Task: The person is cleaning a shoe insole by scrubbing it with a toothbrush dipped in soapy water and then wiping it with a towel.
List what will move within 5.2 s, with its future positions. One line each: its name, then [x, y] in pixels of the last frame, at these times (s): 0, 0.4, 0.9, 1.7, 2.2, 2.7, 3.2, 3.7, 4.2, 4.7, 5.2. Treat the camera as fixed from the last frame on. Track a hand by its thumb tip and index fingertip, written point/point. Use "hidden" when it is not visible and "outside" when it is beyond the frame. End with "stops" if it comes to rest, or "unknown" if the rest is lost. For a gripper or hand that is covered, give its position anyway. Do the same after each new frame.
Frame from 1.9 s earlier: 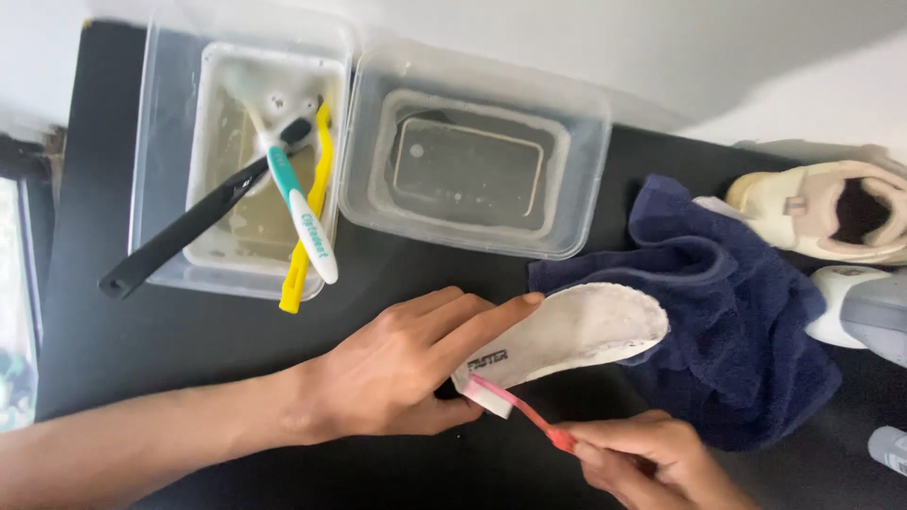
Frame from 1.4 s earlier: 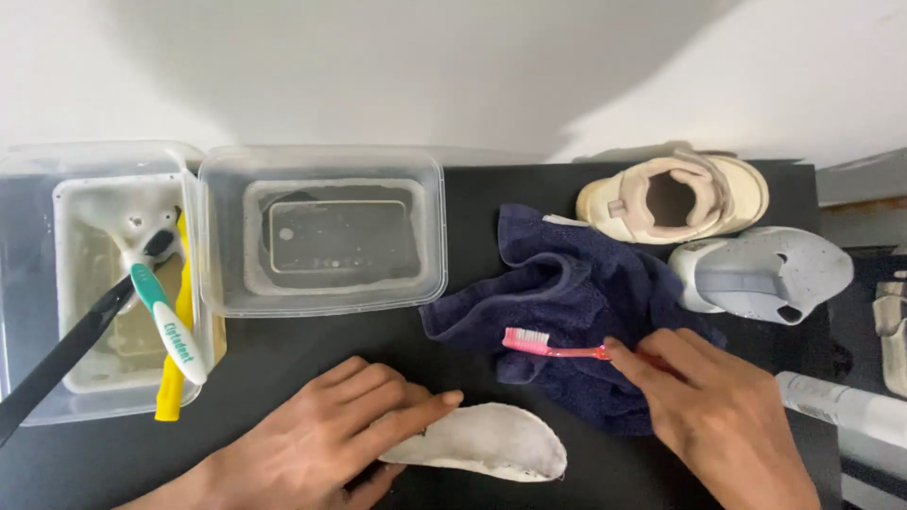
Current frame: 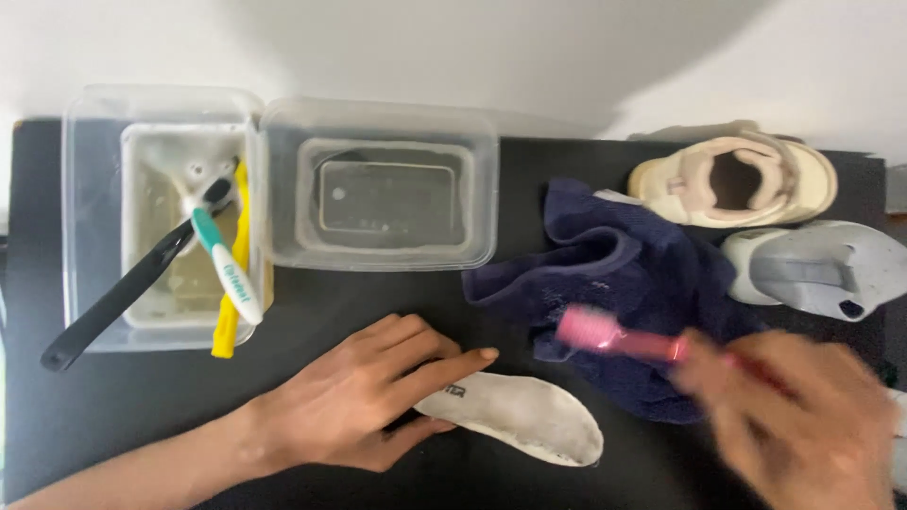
white shoe insole: [507, 411] [499, 398] [492, 427] [490, 424] [468, 426] [457, 432] [464, 433] [467, 424] [470, 429] [460, 429] [461, 421]
pink toothbrush: [672, 348] [578, 398] [579, 397] [564, 446] [532, 483] [605, 381] [577, 405] [594, 371] [595, 350] [691, 327] [671, 326]
left hand: [457, 421]/[489, 353] [456, 445]/[482, 347] [445, 429]/[484, 374] [443, 373]/[467, 324] [452, 432]/[481, 360] [451, 454]/[486, 363] [446, 469]/[459, 422] [447, 455]/[473, 422] [442, 457]/[471, 425] [450, 445]/[448, 432] [456, 428]/[452, 423]
right hand: [689, 366]/[692, 376] [611, 398]/[580, 383] [591, 397]/[585, 383] [571, 459]/[569, 444] [538, 490]/[530, 468] [626, 393]/[611, 380] [618, 418]/[577, 405] [636, 382]/[592, 367] [621, 360]/[597, 347] [703, 343]/[697, 329] [680, 350]/[678, 336]

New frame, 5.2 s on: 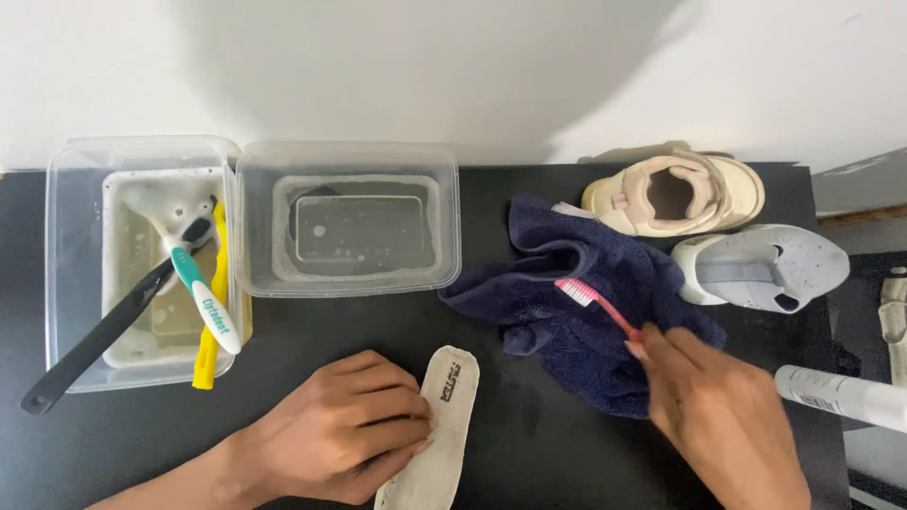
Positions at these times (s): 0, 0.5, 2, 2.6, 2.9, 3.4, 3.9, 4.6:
white shoe insole: [437, 436] [431, 444] [406, 443] [405, 441] [405, 445] [404, 449] [403, 478] [410, 464]
pink toothbrush: [631, 331] [656, 332] [505, 404] [519, 400] [507, 411] [545, 388] [513, 440] [533, 435]
left hand: [432, 443]/[428, 439] [427, 438]/[424, 433] [408, 402]/[409, 403] [404, 402]/[422, 395] [408, 408]/[426, 398] [418, 418]/[405, 409] [418, 440]/[424, 455] [419, 425]/[440, 440]
right hand: [641, 353]/[638, 340] [700, 331]/[670, 331] [522, 404]/[502, 396] [536, 404]/[524, 399] [536, 414]/[517, 403] [570, 401]/[549, 386] [491, 435]/[504, 446] [527, 423]/[502, 418]

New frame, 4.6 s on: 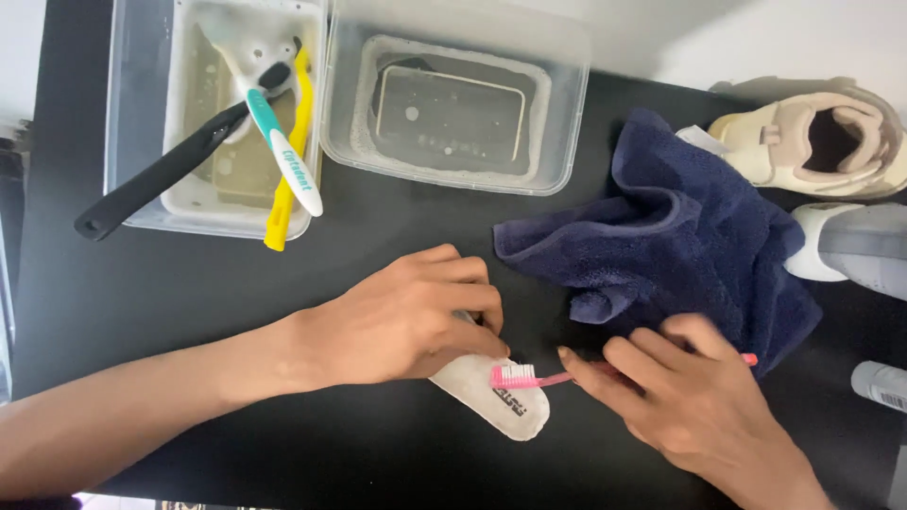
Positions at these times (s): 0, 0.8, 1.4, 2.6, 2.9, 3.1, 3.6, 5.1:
white shoe insole: [468, 374] [472, 373] [475, 368] [491, 365] [492, 334] [489, 307] [466, 349] [458, 342]
pink toothbrush: [602, 371] [614, 420] [603, 417] [674, 300] [726, 284] [706, 292] [588, 363] [553, 377]
left hand: [482, 337]/[503, 356] [483, 337]/[498, 351] [505, 346]/[517, 323] [511, 334]/[531, 317] [503, 304]/[514, 280] [495, 275]/[505, 261] [465, 340]/[498, 320] [459, 314]/[539, 258]
right hand: [597, 358]/[568, 349] [606, 417]/[586, 396] [584, 414]/[574, 387] [660, 297]/[685, 266] [735, 288]/[737, 264] [710, 294]/[718, 273] [587, 353]/[602, 346] [552, 377]/[561, 357]

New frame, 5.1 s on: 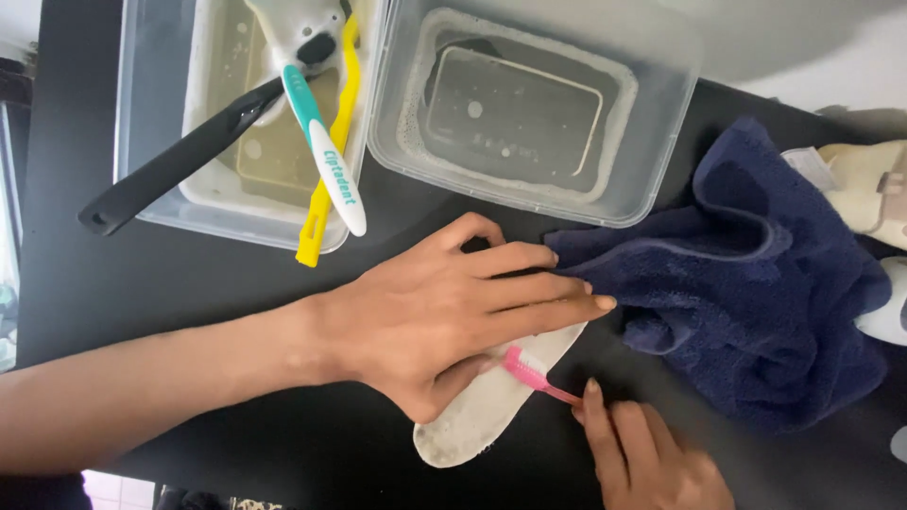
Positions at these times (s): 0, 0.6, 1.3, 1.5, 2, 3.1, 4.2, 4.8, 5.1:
white shoe insole: [499, 382] [504, 385] [520, 390] [526, 388] [523, 389] [518, 404] [515, 401] [508, 429] [532, 462]
pink toothbrush: [581, 404] [492, 508] [680, 374] [710, 367] [727, 346] [661, 364] [511, 494] [791, 406] [730, 358]
left hand: [501, 346]/[604, 302] [479, 356]/[606, 306] [498, 373]/[607, 313] [501, 371]/[616, 312] [496, 373]/[611, 312] [496, 383]/[611, 323] [493, 381]/[613, 323] [513, 401]/[571, 349] [547, 371]/[527, 364]
right hand: [580, 403]/[593, 385] outside/[492, 478] [674, 397]/[691, 360] [718, 397]/[685, 366] [712, 362]/[762, 339] [669, 398]/[694, 345] [537, 486]/[528, 461] [758, 402]/[810, 387] [691, 359]/[704, 341]

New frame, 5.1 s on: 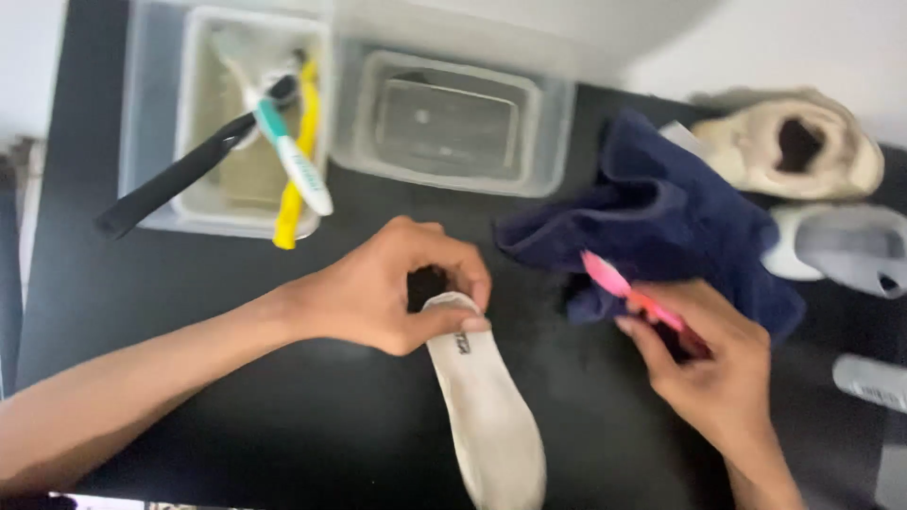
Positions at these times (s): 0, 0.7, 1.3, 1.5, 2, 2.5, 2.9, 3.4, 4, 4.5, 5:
white shoe insole: [485, 399] [563, 282] [503, 385] [511, 378] [509, 364] [505, 347] [503, 356] [505, 355] [511, 352] [536, 356] [539, 276]
pink toothbrush: [652, 306] [479, 425] [691, 274] [680, 302] [582, 303] [583, 346] [568, 351] [582, 355] [578, 388] [588, 408] [632, 311]
navy blue towel: [659, 234] [556, 336] [690, 224] [695, 233] stops
left hand: [488, 322]/[471, 317] [438, 245]/[426, 230] [489, 311]/[508, 298] [498, 326]/[524, 286] [475, 293]/[503, 294] [480, 298]/[511, 290] [480, 306]/[515, 291] [486, 307]/[516, 291] [490, 307]/[514, 290] [509, 343]/[502, 294] [502, 314]/[502, 290]
right hand: [624, 315]/[628, 295] [497, 402]/[493, 407] [662, 281]/[673, 259] [677, 301]/[683, 273] [598, 291]/[558, 284] [552, 365]/[562, 331] [536, 358]/[556, 327] [550, 359]/[564, 329] [545, 398]/[557, 368] [556, 425]/[572, 393] [623, 309]/[635, 294]

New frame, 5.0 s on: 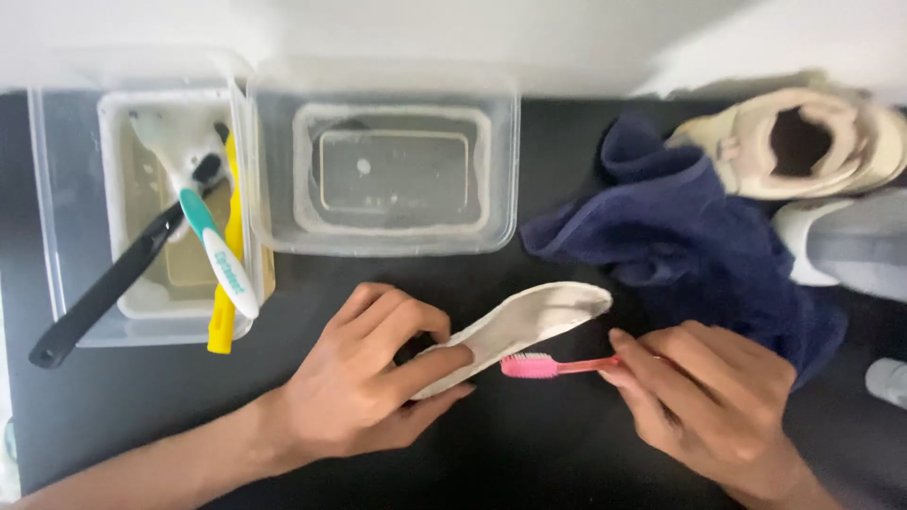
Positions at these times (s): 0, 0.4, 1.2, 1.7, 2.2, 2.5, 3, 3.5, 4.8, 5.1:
white shoe insole: [507, 331] [515, 328] [516, 337] [513, 349] [517, 358] [518, 363] [526, 365] [515, 381] stops
pink toothbrush: [612, 363] [599, 364] [592, 368] [598, 335] [589, 382] [576, 392] [545, 390] [560, 376] [552, 386] [567, 379]
left hand: [472, 376]/[466, 354] [471, 382]/[491, 325] [468, 391]/[483, 320] [476, 402]/[484, 314] [482, 391]/[488, 313] [480, 394]/[488, 316] [478, 394]/[490, 327] [475, 396]/[490, 335] stops
right hand: [602, 362]/[615, 342] [570, 365]/[584, 361] [560, 371]/[574, 368] [584, 331]/[588, 324] [552, 382]/[564, 376] [542, 390]/[555, 379] [522, 407]/[517, 376] [557, 386]/[540, 358] [549, 378]/[532, 368] [577, 372]/[552, 369]

